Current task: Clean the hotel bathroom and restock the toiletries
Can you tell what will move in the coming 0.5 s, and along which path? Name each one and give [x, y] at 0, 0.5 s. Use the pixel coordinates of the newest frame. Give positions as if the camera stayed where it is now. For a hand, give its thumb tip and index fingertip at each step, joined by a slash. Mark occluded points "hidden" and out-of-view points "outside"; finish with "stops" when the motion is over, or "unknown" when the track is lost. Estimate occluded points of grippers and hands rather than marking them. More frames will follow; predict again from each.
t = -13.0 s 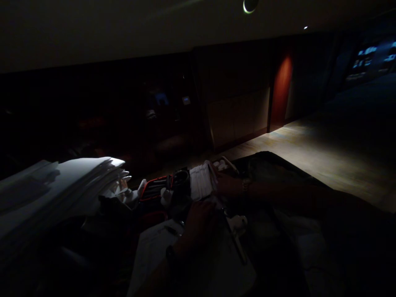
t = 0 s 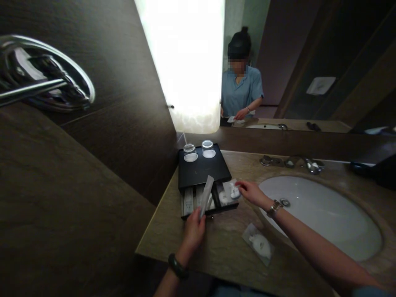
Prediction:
long white toiletry packet: [206, 196] [188, 224]
small white toiletry sachet: [231, 191] [228, 210]
left hand: [206, 217]/[205, 212] [193, 229]/[188, 223]
right hand: [240, 188]/[234, 186] [227, 198]/[225, 200]

